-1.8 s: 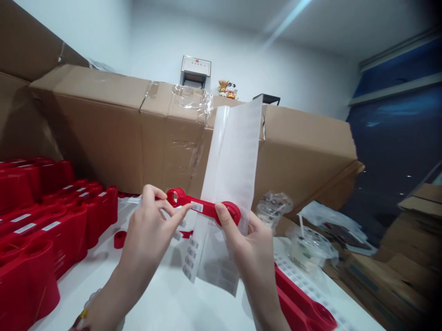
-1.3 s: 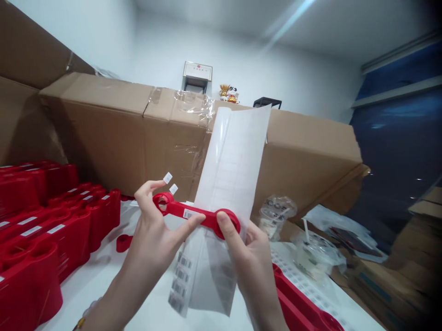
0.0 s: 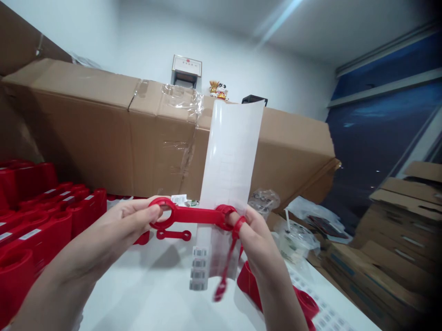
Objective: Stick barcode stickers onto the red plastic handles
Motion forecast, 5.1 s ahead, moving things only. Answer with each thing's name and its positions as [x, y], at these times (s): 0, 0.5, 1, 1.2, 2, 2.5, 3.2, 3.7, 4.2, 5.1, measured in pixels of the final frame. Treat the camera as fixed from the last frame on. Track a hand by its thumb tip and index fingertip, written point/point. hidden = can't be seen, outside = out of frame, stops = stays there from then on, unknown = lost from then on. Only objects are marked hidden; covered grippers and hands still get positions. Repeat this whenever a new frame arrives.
white barcode sticker sheet: [225, 188] [217, 184] [217, 176] [221, 176] [227, 172] [228, 170] [222, 178] [225, 186] [220, 181] [213, 171]
bunch of red plastic handles: [199, 218] [200, 228] [200, 235] [202, 235] [205, 236] [205, 237] [203, 234] [206, 224] [205, 233] [205, 238]
small barcode sticker: hidden [163, 217] [191, 233] [192, 235] [196, 234] [192, 231] [194, 234] [185, 229] [189, 230] [195, 232]
small barcode sticker: [179, 199] [160, 194] [181, 202] [182, 203] [182, 204] [177, 200] [164, 204] [146, 196] [156, 197] [169, 198]
left hand: [170, 203]/[177, 213] [161, 205]/[147, 179] [185, 222]/[172, 195] [184, 225]/[172, 197] [187, 227]/[168, 187] [180, 227]/[165, 185] [185, 226]/[160, 185] [176, 222]/[142, 175] unknown
right hand: [223, 208]/[216, 210] [228, 220]/[219, 219] [231, 228]/[226, 231] [231, 228]/[225, 231] [235, 232]/[227, 231] [235, 232]/[229, 236] [229, 224]/[221, 219] [232, 214]/[224, 209] [228, 223]/[229, 226] [229, 233]/[217, 222]

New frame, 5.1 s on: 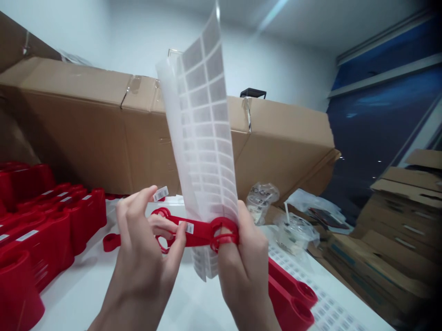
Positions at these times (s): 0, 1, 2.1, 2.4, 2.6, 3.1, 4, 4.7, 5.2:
white barcode sticker sheet: [206, 165] [234, 160] [235, 168] [241, 165] [242, 158] [235, 159] [220, 180] [207, 191] [207, 191]
bunch of red plastic handles: [198, 233] [200, 226] [208, 221] [209, 221] [207, 221] [206, 223] [212, 229] [209, 236] [208, 236]
small barcode sticker: [187, 227] [193, 217] [206, 238] [208, 238] [204, 240] [219, 259] hidden hidden hidden
small barcode sticker: [160, 194] [172, 194] hidden hidden hidden [167, 194] [160, 205] [184, 220] [183, 216]
left hand: [178, 221]/[158, 188] [177, 203]/[158, 191] [177, 203]/[167, 191] [176, 199]/[165, 187] [169, 193]/[158, 186] [159, 194]/[151, 185] [160, 203]/[148, 195] [183, 210]/[177, 217] [182, 208]/[177, 213]
right hand: [223, 227]/[210, 216] [226, 220]/[219, 212] [226, 207]/[219, 193] [229, 206]/[221, 195] [228, 207]/[219, 198] [221, 209]/[213, 197] [222, 204]/[212, 189] [212, 211]/[202, 192] [213, 211]/[203, 190]

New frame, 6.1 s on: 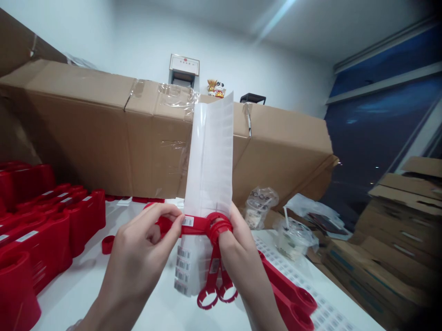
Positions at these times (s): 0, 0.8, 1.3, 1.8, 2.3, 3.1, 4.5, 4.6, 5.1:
white barcode sticker sheet: [209, 193] [209, 190] [211, 183] [219, 179] [229, 175] [226, 192] [230, 179] [229, 179] [223, 179]
bunch of red plastic handles: [210, 240] [209, 241] [206, 232] [208, 229] [212, 227] [213, 228] [219, 222] [218, 222] [216, 227]
small barcode sticker: [187, 221] [186, 221] [189, 213] [190, 211] [195, 212] [210, 221] hidden hidden hidden
left hand: [182, 216]/[182, 219] [180, 217]/[181, 219] [182, 205]/[162, 195] [175, 198]/[164, 198] [170, 192]/[168, 207] [169, 212]/[167, 208] [199, 240]/[203, 248] [202, 239]/[204, 250] [189, 211]/[185, 226]
right hand: [213, 216]/[204, 200] [215, 220]/[208, 215] [214, 214]/[207, 211] [220, 214]/[215, 210] [225, 212]/[218, 200] [222, 204]/[218, 195] [230, 212]/[226, 204] [230, 213]/[226, 203] [224, 211]/[219, 196]

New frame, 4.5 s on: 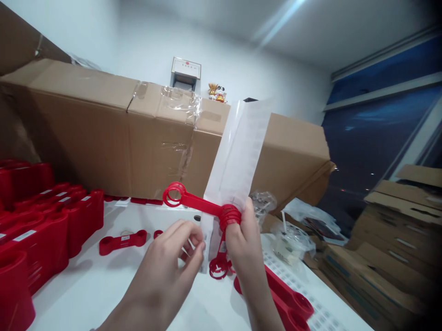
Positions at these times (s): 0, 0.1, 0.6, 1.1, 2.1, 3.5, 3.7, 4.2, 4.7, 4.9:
white barcode sticker sheet: [230, 182] [229, 183] [224, 183] [216, 190] [217, 191] [223, 185] [229, 183] [229, 190] [233, 191] [228, 189]
bunch of red plastic handles: [218, 224] [218, 225] [216, 229] [212, 241] [214, 246] [209, 245] [215, 240] [219, 238] [224, 239] [224, 241]
small barcode sticker: hidden hidden [190, 221] [189, 219] [188, 220] [184, 221] [191, 217] [205, 219] hidden hidden
small barcode sticker: hidden hidden [190, 246] [179, 264] [179, 264] [152, 177] [146, 177] [147, 180] [149, 184] [150, 185]
small barcode sticker: hidden hidden [176, 284] [170, 285] [173, 280] [167, 192] [155, 185] hidden hidden hidden
left hand: [199, 242]/[203, 251] [202, 241]/[204, 252] [191, 213]/[186, 228] [186, 213]/[184, 225] [186, 212]/[179, 227] [175, 209]/[150, 187] [165, 196]/[152, 189] [164, 215]/[169, 211] [160, 202]/[163, 207] [153, 192]/[150, 191]
right hand: [230, 215]/[226, 207] [230, 216]/[226, 206] [224, 214]/[219, 199] [218, 218]/[212, 208] [220, 224]/[212, 202] [219, 223]/[213, 202] [224, 217]/[218, 203] [230, 209]/[222, 193] [229, 209]/[223, 198] [230, 212]/[221, 197]

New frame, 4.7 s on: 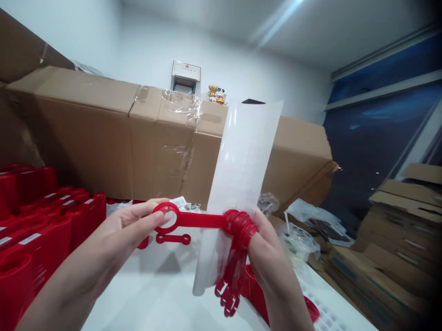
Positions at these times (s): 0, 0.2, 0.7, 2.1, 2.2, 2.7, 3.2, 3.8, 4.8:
white barcode sticker sheet: [235, 193] [229, 190] [216, 195] [210, 190] [209, 189] [221, 189] [228, 196] [222, 191] [231, 193]
bunch of red plastic handles: [227, 241] [226, 243] [218, 255] [211, 257] [210, 255] [218, 244] [228, 248] [216, 252] [219, 242]
small barcode sticker: [151, 187] [152, 188] [187, 238] [184, 228] [183, 226] [194, 218] [206, 222] [186, 225] [203, 236]
small barcode sticker: hidden hidden [181, 220] [165, 196] [155, 187] [170, 186] [172, 191] [158, 184] [178, 204]
small barcode sticker: hidden hidden [167, 306] hidden hidden hidden [185, 290] hidden hidden
left hand: [163, 204]/[165, 210] [155, 195]/[152, 194] [182, 228]/[169, 207] [172, 220]/[169, 199] [172, 220]/[164, 194] [202, 250]/[188, 212] [150, 259]/[158, 212] [187, 220]/[159, 190] [169, 208]/[178, 208]
right hand: [231, 211]/[224, 200] [232, 213]/[222, 199] [220, 220]/[211, 206] [215, 230]/[206, 212] [212, 229]/[204, 213] [225, 214]/[217, 198] [229, 209]/[225, 193] [220, 220]/[216, 197] [229, 212]/[223, 195]

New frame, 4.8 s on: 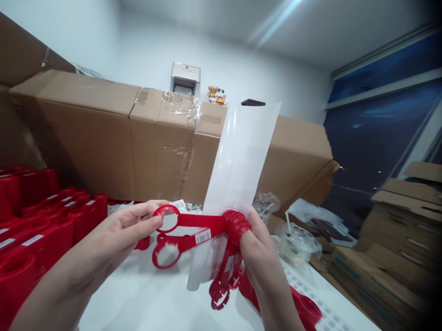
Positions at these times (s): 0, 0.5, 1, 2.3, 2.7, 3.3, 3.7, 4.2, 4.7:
white barcode sticker sheet: [231, 193] [219, 195] [208, 201] [210, 193] [219, 190] [238, 188] [257, 183] [213, 199] [207, 199]
bunch of red plastic handles: [220, 242] [215, 253] [210, 261] [209, 264] [213, 259] [231, 250] [243, 243] [220, 263] [215, 279]
small barcode sticker: [203, 236] [211, 255] [203, 264] [203, 266] [207, 260] hidden hidden hidden hidden
small barcode sticker: [178, 204] [131, 175] [182, 229] [186, 224] [189, 222] [226, 246] [238, 242] [214, 258] [208, 278]
small barcode sticker: hidden [139, 195] [156, 288] hidden hidden [149, 272] [157, 222] [192, 239] hidden
left hand: [169, 208]/[179, 209] [139, 191]/[131, 179] [180, 217]/[174, 216] [178, 210]/[168, 208] [189, 213]/[172, 214] [174, 230]/[171, 233] [161, 216]/[162, 207] [191, 232]/[182, 214] [194, 233]/[187, 214]
right hand: [229, 212]/[223, 196] [221, 212]/[213, 196] [212, 216]/[206, 197] [215, 226]/[208, 212] [220, 225]/[215, 212] [232, 207]/[230, 195] [243, 201]/[241, 194] [214, 213]/[208, 202] [209, 221]/[203, 202]

